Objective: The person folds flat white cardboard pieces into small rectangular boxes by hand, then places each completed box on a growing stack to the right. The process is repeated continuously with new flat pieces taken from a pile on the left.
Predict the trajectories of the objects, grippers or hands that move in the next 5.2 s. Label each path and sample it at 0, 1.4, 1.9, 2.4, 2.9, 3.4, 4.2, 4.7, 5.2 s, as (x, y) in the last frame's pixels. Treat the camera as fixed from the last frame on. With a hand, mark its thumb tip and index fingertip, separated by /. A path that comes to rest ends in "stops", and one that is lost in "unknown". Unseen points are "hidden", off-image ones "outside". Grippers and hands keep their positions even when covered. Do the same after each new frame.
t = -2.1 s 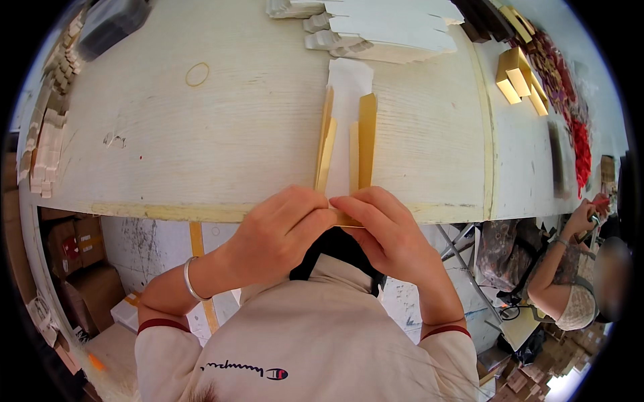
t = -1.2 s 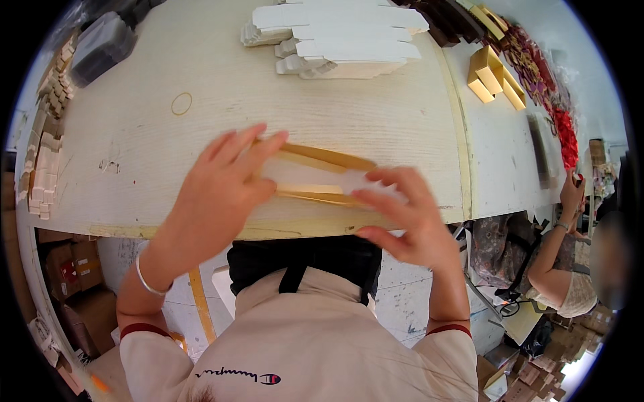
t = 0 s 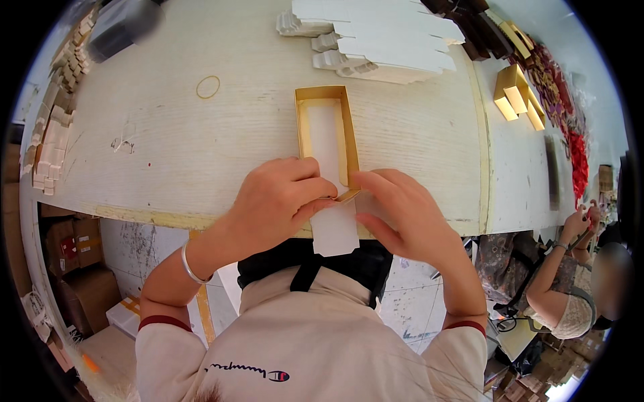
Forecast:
gold and white cardboard box: (326, 144) (338, 150) (337, 153) (331, 159) (482, 67) (521, 29) stops
gold and white cardboard box: (387, 27) (387, 27) (387, 27) (387, 27) (387, 27) (387, 27) (385, 4) (356, 171) (350, 180)
left hand: (329, 205)/(323, 199) (311, 217)/(323, 197) (300, 216)/(313, 209) (310, 215)/(326, 206) (301, 205)/(307, 179) (335, 126)/(345, 108) (348, 89)/(371, 49) (312, 240)/(324, 227) (323, 237)/(333, 221)
right hand: (359, 213)/(354, 189) (343, 210)/(345, 197) (351, 220)/(348, 215) (347, 229)/(340, 217) (505, 113)/(509, 94) (408, 81)/(406, 49) (441, 40)/(432, 30) (382, 247)/(381, 242) (369, 237)/(372, 214)

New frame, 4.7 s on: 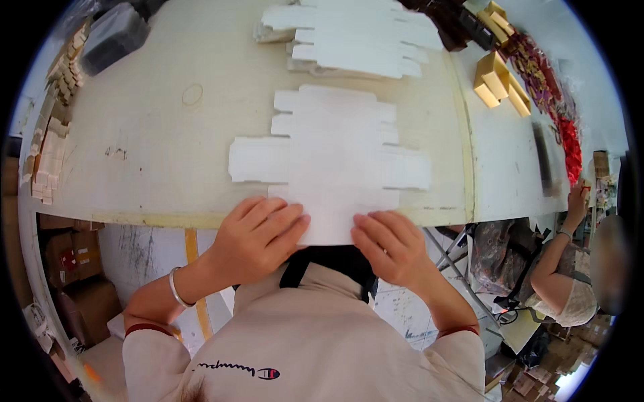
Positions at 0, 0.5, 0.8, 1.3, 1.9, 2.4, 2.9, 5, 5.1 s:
gold and white cardboard box: (332, 166) (328, 176) (328, 181) (330, 172) (327, 192) (318, 196) (313, 198) (323, 168) (322, 168)
left hand: (293, 235)/(302, 221) (305, 232)/(312, 215) (303, 223)/(312, 212) (303, 210)/(308, 197) (298, 172)/(315, 162) (300, 177)/(318, 173) (289, 223)/(285, 210) (314, 230)/(314, 224) (314, 228)/(314, 224)
right hand: (364, 239)/(361, 233) (351, 230)/(351, 206) (355, 222)/(355, 213) (332, 242)/(323, 209) (337, 243)/(345, 226) (331, 233)/(331, 218) (335, 218)/(332, 208) (330, 237)/(340, 224) (329, 238)/(339, 224)

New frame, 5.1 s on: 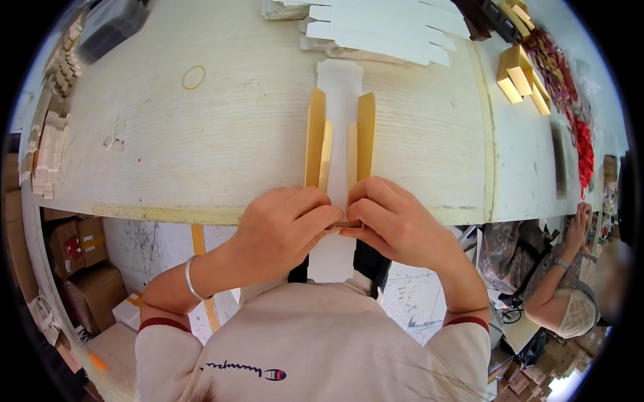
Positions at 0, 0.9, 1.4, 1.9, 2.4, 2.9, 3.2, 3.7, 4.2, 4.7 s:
left hand: (327, 224)/(329, 220) (335, 258)/(328, 218) (327, 241)/(320, 224) (330, 227)/(325, 200) (327, 216)/(324, 191) (316, 222)/(324, 210) (312, 223)/(322, 216) (321, 229)/(326, 221) (319, 231)/(325, 226) (319, 229)/(317, 207)
right hand: (344, 235)/(356, 221) (362, 231)/(353, 215) (352, 231)/(353, 213) (349, 224)/(350, 211) (352, 221)/(359, 218) (349, 220)/(348, 203) (353, 228)/(354, 223) (354, 235)/(360, 224) (345, 230)/(337, 215) (342, 233)/(328, 220)

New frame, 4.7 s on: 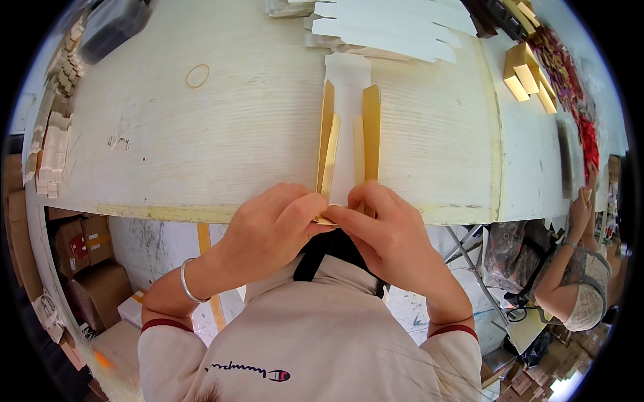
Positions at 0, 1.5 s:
gold and white cardboard box: (347, 154) (331, 144)
right hand: (350, 231)/(336, 218) (383, 209)/(353, 182)

